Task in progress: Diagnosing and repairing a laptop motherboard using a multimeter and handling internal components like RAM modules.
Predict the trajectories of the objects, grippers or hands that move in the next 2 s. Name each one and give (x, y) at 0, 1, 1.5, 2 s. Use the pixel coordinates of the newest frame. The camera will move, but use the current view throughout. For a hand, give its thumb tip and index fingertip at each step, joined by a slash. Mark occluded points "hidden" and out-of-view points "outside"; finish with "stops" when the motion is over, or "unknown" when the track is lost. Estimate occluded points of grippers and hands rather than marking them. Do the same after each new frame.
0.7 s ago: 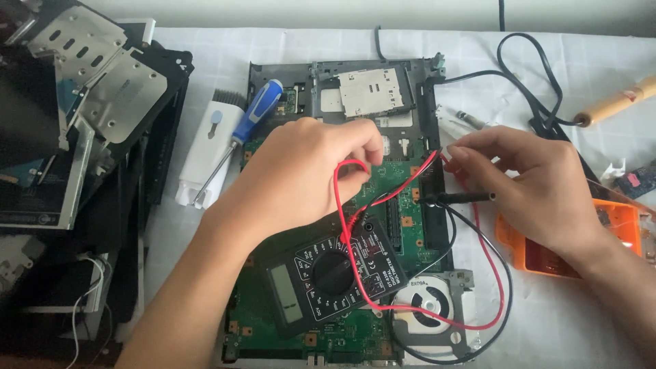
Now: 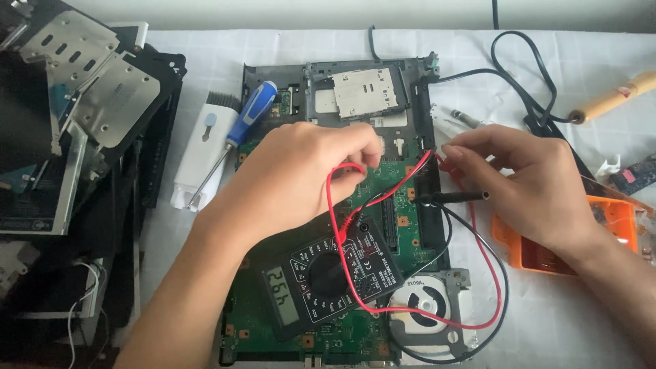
black multimeter probe: (453, 197) (453, 197) (453, 197) (441, 202)
right hand: (457, 159)/(447, 153) (458, 160)/(448, 152) (524, 165)/(461, 159) (446, 222)/(433, 185)

